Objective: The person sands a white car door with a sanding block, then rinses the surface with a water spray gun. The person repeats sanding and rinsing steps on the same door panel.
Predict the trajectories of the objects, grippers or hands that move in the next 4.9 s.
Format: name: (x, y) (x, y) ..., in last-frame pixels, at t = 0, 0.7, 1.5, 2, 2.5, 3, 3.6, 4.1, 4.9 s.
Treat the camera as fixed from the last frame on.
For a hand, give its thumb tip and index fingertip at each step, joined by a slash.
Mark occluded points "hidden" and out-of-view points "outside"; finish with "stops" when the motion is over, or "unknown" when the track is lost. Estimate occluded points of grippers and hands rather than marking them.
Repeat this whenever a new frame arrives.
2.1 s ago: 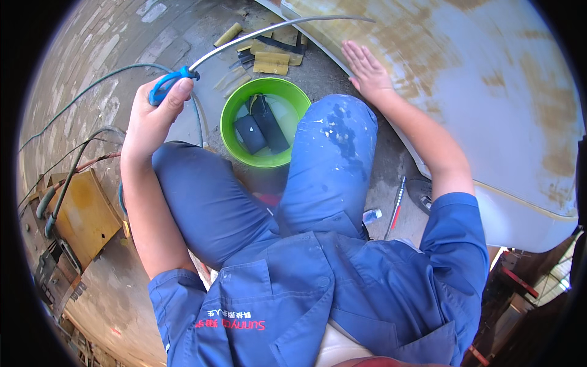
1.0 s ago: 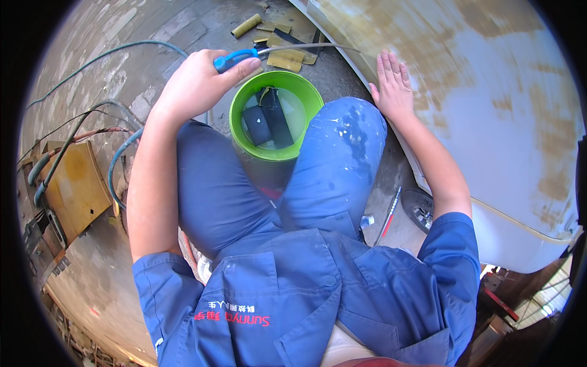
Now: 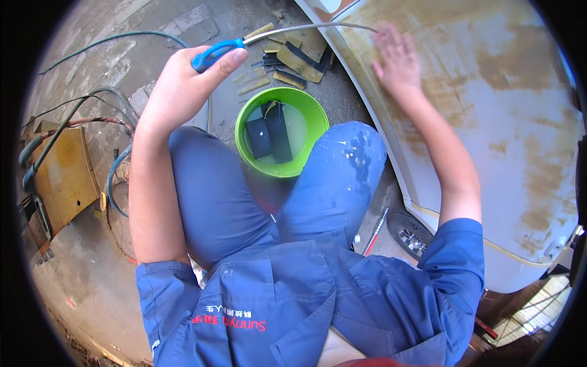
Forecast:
blue spray gun with long metal nozzle: (229, 45) (209, 44) (233, 47) (222, 50) (228, 54) (237, 52) (264, 58) (269, 59) (272, 63)
left hand: (241, 57)/(216, 78) (223, 52)/(201, 80) (244, 55)/(213, 81) (235, 60)/(208, 87) (241, 66)/(210, 88) (250, 63)/(216, 86) (277, 71)/(240, 86) (281, 72)/(243, 86) (285, 78)/(243, 96)
right hand: (375, 64)/(380, 34) (358, 70)/(355, 38) (358, 99)/(353, 73) (369, 109)/(363, 93) (356, 82)/(348, 64) (381, 127)/(373, 108) unknown

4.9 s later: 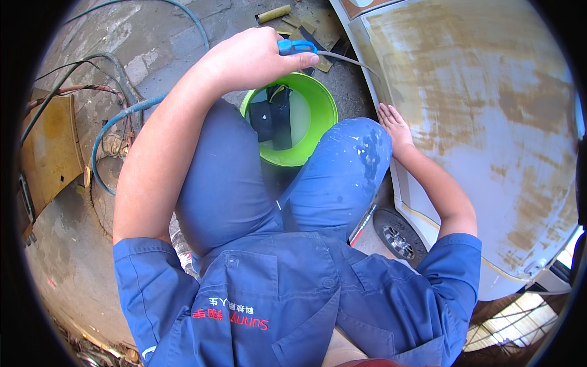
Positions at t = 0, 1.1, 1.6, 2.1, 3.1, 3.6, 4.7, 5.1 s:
blue spray gun with long metal nozzle: (304, 46) (265, 18) (266, 17) (265, 20) (303, 43) (317, 65) (359, 98) (352, 88)
left hand: (317, 64)/(264, 75) (283, 34)/(242, 55) (284, 26)/(253, 52) (275, 29)/(252, 52) (313, 61)/(275, 68) (322, 79)/(286, 74) (366, 117)/(331, 98) (359, 106)/(323, 89)
right hand: (383, 133)/(379, 112) (362, 46)/(354, 24) (380, 106)/(373, 87) (386, 127)/(378, 108) (377, 186)/(382, 169) (377, 121)/(365, 119) (388, 166)/(377, 153) (392, 162)/(382, 151)

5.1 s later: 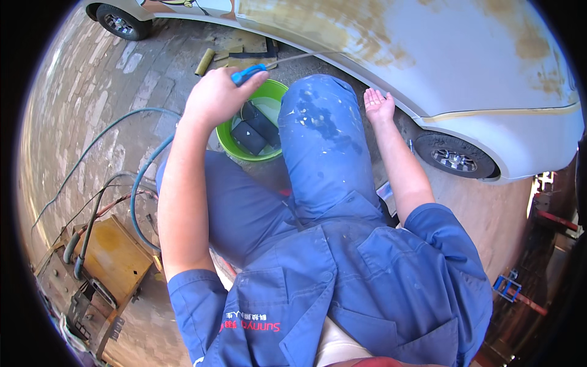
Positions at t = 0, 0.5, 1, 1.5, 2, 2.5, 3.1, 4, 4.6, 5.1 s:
blue spray gun with long metal nozzle: (254, 71) (224, 72) (211, 69) (212, 67) (206, 68) (184, 65) (171, 76) (94, 70) hidden hidden
left hand: (266, 78)/(241, 89) (232, 74)/(208, 95) (221, 71)/(200, 96) (222, 70)/(202, 93) (217, 70)/(198, 94) (196, 65)/(183, 93) (181, 76)/(176, 103) (101, 62)/(117, 99) unknown
right hand: (388, 93)/(374, 90) (363, 79)/(355, 78) (357, 80)/(348, 81) (351, 81)/(343, 82) (329, 62)/(322, 61) (258, 196)/(252, 195) (259, 187)/(254, 189) (255, 186)/(249, 187) (256, 183)/(251, 182) (255, 183)/(249, 181)

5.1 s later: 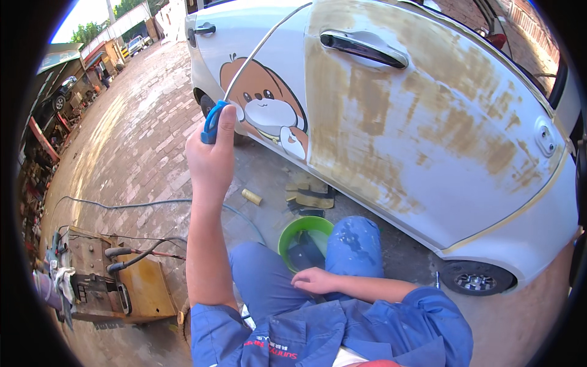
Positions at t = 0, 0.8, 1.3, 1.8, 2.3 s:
blue spray gun with long metal nozzle: (218, 108) (270, 130) (317, 155) (373, 162) (447, 166)
left hand: (229, 108)/(231, 136) (282, 133)/(275, 157) (331, 160)/(311, 185) (391, 169)/(367, 186) (458, 178)/(431, 189)

